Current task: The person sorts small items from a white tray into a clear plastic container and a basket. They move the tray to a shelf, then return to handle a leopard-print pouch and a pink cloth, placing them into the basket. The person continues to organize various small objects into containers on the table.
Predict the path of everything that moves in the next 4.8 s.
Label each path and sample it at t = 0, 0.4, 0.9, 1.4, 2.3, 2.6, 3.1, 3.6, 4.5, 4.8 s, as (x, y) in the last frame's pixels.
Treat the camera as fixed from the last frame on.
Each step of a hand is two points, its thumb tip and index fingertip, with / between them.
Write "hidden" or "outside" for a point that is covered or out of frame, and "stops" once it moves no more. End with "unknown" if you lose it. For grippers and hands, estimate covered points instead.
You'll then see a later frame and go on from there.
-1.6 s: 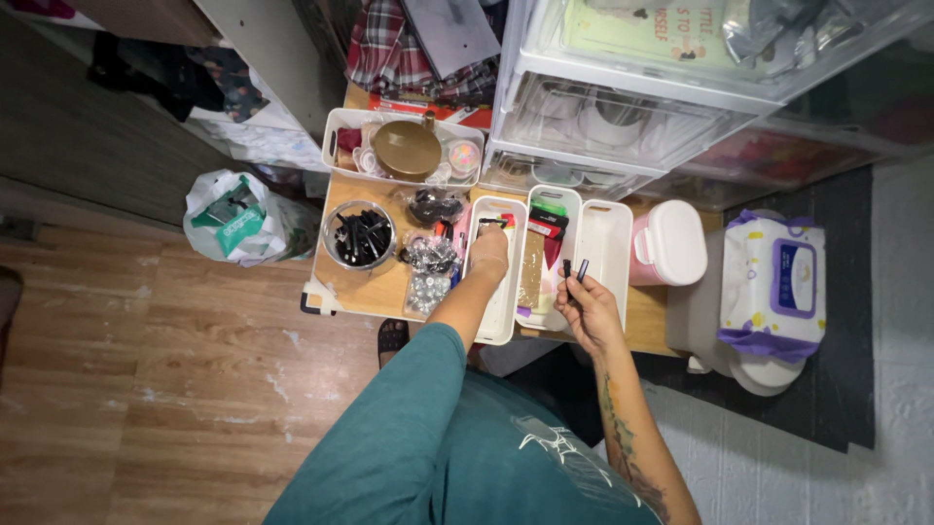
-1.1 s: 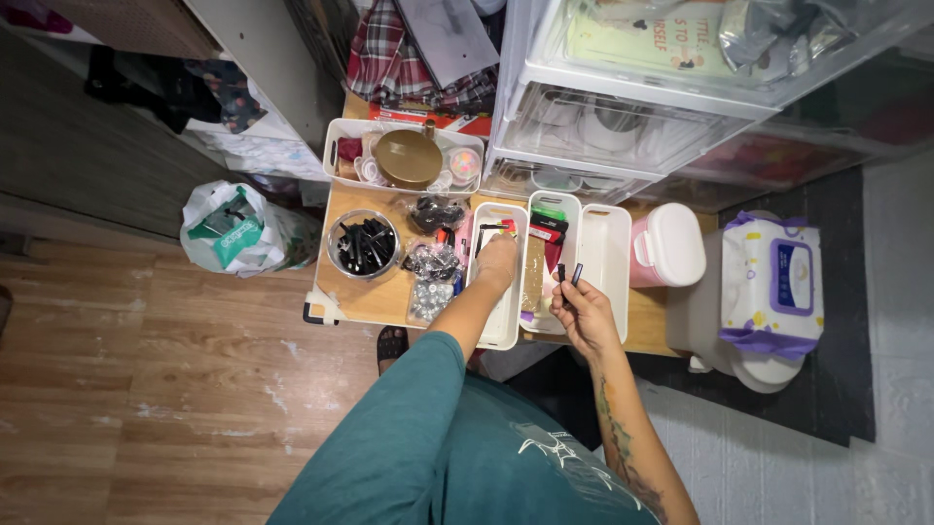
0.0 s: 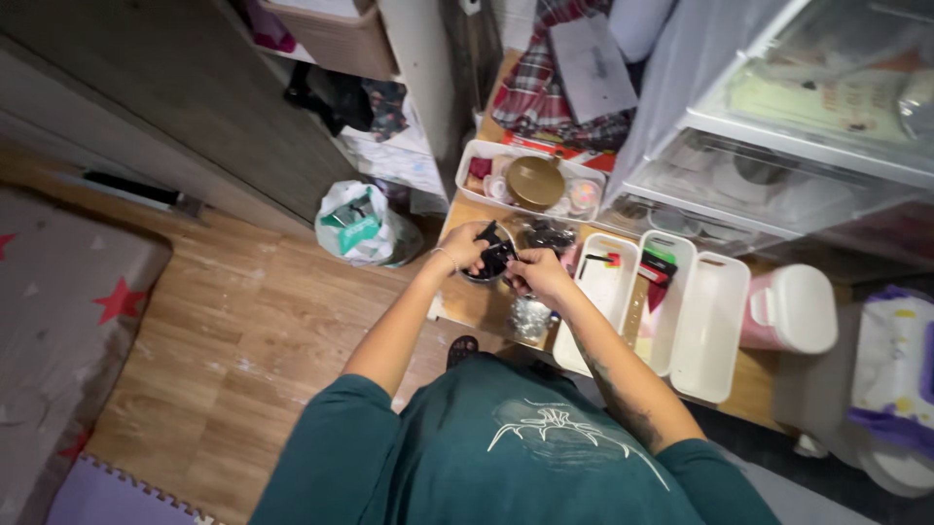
thin black stick: (597, 258) (597, 258) (597, 258) (597, 258) hidden hidden hidden (628, 272) hidden hidden
left hand: (486, 244)/(492, 227) (472, 243)/(476, 245) (464, 241)/(464, 230) (461, 245)/(461, 239) (624, 284)/(622, 269) (630, 276)/(625, 265) (627, 285)/(624, 271) (620, 266)/(631, 253) (583, 193)/(585, 192) (630, 167)/(630, 165)
right hand: (508, 263)/(506, 269) (498, 258)/(496, 250) (579, 280)/(572, 274) (623, 288)/(618, 282) (698, 325)/(687, 316) (740, 345)/(726, 335) (749, 349)/(736, 338) (707, 316)/(695, 307) (646, 272)/(635, 265) (704, 304)/(690, 293)

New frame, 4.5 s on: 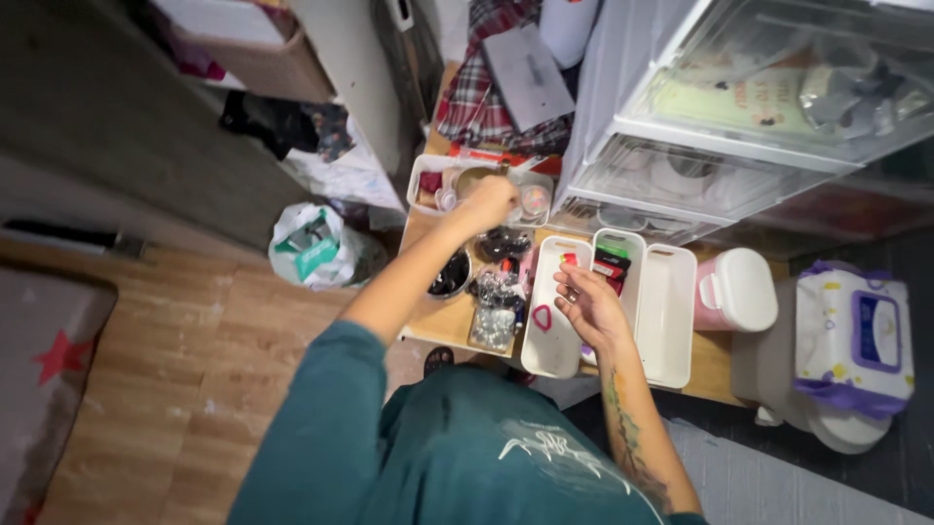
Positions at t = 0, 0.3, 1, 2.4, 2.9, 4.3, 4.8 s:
white plastic tray: (556, 309) (556, 309) (564, 299) (474, 319) (336, 324) (298, 240) (345, 237)
pink hair tie: (541, 316) (541, 316) (541, 316) (463, 333) (340, 329) hidden hidden
left hand: (513, 204)/(516, 202) (558, 174)/(560, 172) (560, 188)/(567, 184) (408, 393)/(404, 371) (246, 406)/(248, 405) (238, 281)/(242, 273) (239, 266)/(243, 260)
right hand: (575, 275)/(565, 268) (631, 300)/(618, 290) (589, 343)/(601, 346) (471, 415)/(476, 391) (299, 445)/(300, 412) (243, 285)/(235, 241) (300, 255)/(323, 242)

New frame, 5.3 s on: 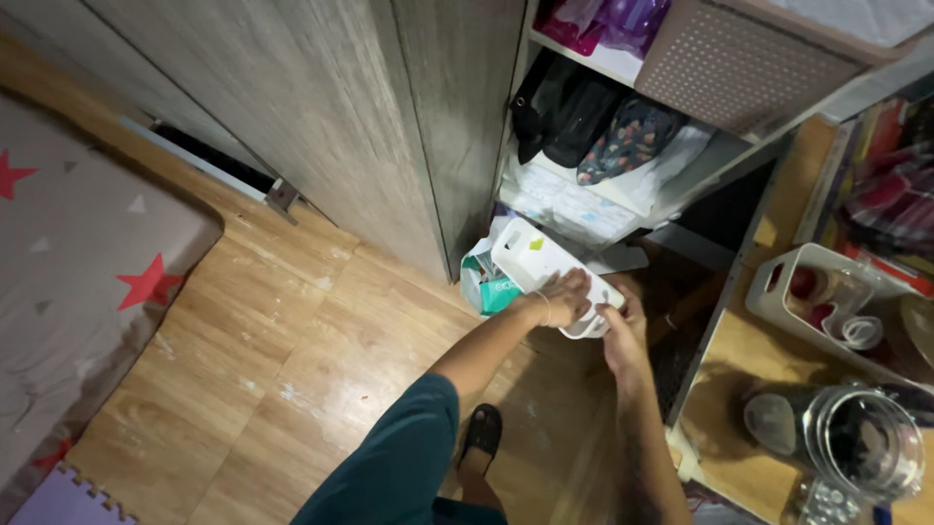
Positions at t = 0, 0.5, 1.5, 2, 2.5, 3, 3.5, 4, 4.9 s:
white plastic tray: (552, 274) (570, 276) (573, 255) (578, 242) (579, 250) (546, 256) (538, 247) (660, 272) outside
left hand: (583, 309)/(587, 294) (549, 259)/(546, 244) (550, 250)/(545, 244) (567, 247)/(581, 225) (571, 247)/(582, 228) (531, 274)/(544, 261) (505, 270)/(505, 258) (542, 235)/(531, 276) unknown
right hand: (602, 308)/(616, 285) (619, 303)/(630, 273) (621, 278)/(636, 244) (642, 271)/(644, 242) (635, 269)/(642, 234) (560, 310)/(578, 247) (533, 314)/(556, 262) (704, 383)/(703, 342) outside

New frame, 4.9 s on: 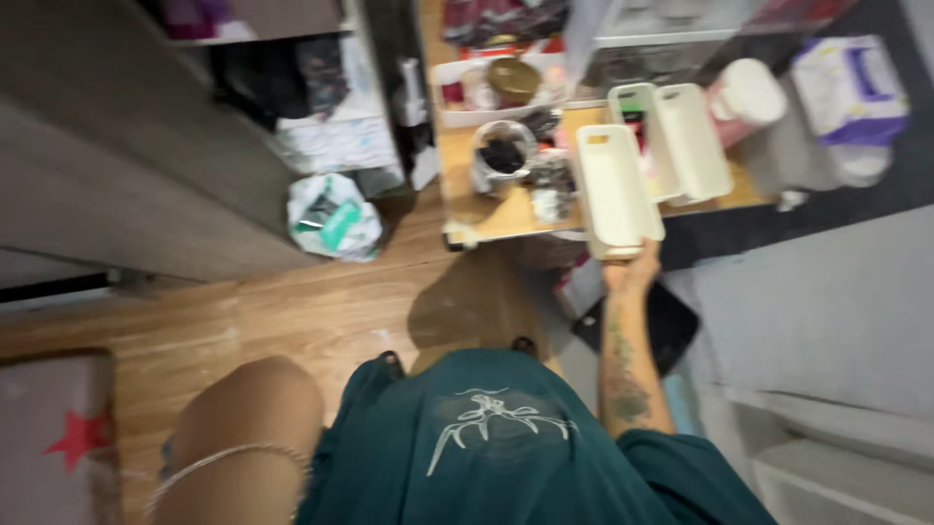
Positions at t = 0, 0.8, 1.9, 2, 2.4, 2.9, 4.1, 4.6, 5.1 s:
white plastic tray: (617, 190) (628, 168) (622, 139) (622, 139) (622, 139) (622, 139) (651, 121) (646, 122) (643, 126)
white tray with colorful items: (644, 141) (644, 141) (644, 141) (644, 141) (644, 141) (644, 141) (678, 152) (672, 156) (670, 151)
empty white plastic tray: (692, 141) (692, 141) (692, 141) (692, 141) (692, 141) (693, 133) (723, 161) (712, 159) (700, 169)
left hand: outside (569, 177)/(572, 189) (594, 153)/(596, 141) (567, 120)/(566, 107) (584, 186)/(584, 180) (627, 179)/(622, 177) (685, 148)/(671, 136) (676, 150)/(663, 136) (667, 148)/(654, 128)
right hand: (647, 235)/(640, 220) (653, 215)/(638, 208) (666, 201)/(655, 206) (669, 194)/(674, 203) (677, 177)/(688, 171) (687, 152)/(701, 145) (728, 163)/(729, 169) (712, 166)/(713, 166) (752, 179)/(755, 178)

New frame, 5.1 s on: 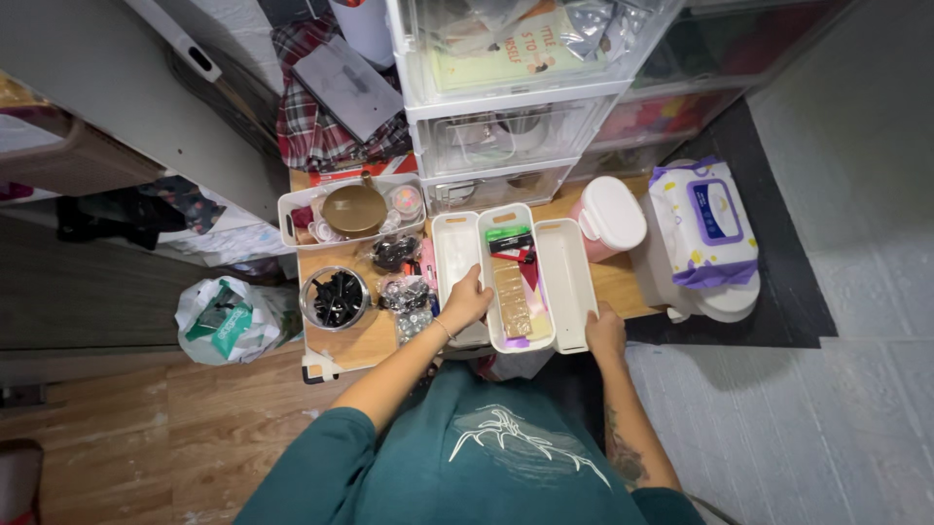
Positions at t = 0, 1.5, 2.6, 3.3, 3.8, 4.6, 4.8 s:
white plastic tray: (458, 271) (470, 349) hidden hidden hidden hidden hidden
white tray with colorful items: (515, 277) (474, 264) (479, 270) (512, 273) (530, 270) (558, 265) (556, 267)
left hand: (488, 290)/(479, 267) (443, 278)/(442, 252) (452, 282)/(439, 256) (492, 284)/(474, 256) (510, 283)/(494, 255) (303, 317)/(283, 309) (304, 321)/(305, 314)
right hand: (589, 310)/(596, 306) (494, 318)/(496, 308) (507, 306)/(504, 300) (540, 306)/(542, 299) (560, 303)/(561, 293) (573, 300)/(579, 302) (567, 303)/(581, 305)

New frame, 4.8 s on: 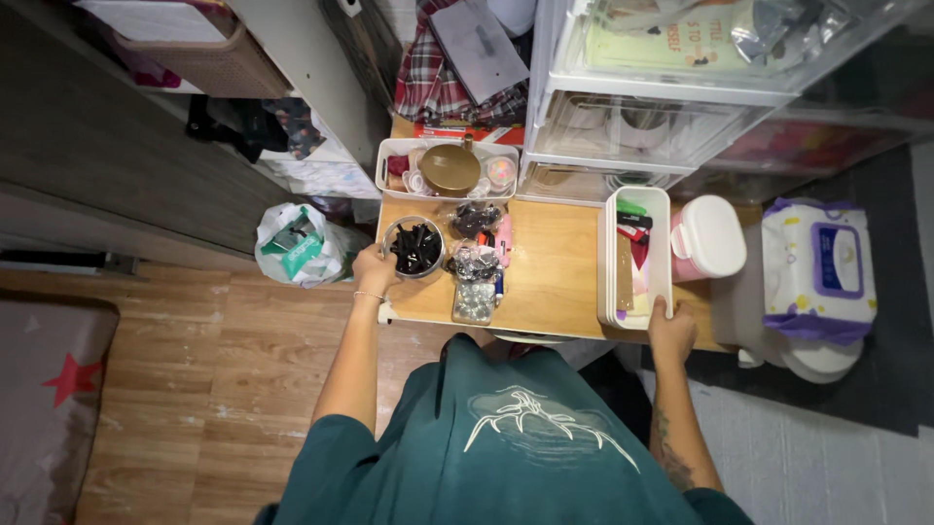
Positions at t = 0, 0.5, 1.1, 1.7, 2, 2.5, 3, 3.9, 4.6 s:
clear jar of black clips: (413, 248) (518, 225) (570, 215) (578, 212) (578, 212) (578, 212) (604, 202) (592, 206) (579, 212)
clear bag of dark hair ties: (474, 219) (474, 219) (474, 219) (476, 209) (471, 209) (598, 196) stops
leopard-print pouch: (473, 261) (473, 261) (473, 261) (473, 261) (473, 261) (473, 261) (473, 261) (473, 261) (532, 224)
left hand: (392, 255)/(391, 249) (486, 221)/(489, 222) (546, 209)/(540, 207) (471, 218)/(474, 191) (473, 213)/(478, 201) (589, 181)/(592, 167) (595, 205)/(591, 195) (567, 196)/(559, 183) (531, 241)/(532, 188)
right hand: (660, 298)/(672, 304) (635, 291)/(654, 279) (636, 288)/(650, 272) (605, 272)/(614, 257) (581, 262)/(589, 245) (614, 233)/(637, 203) (616, 210)/(620, 201) (614, 215)/(618, 205) (619, 232)/(620, 221)

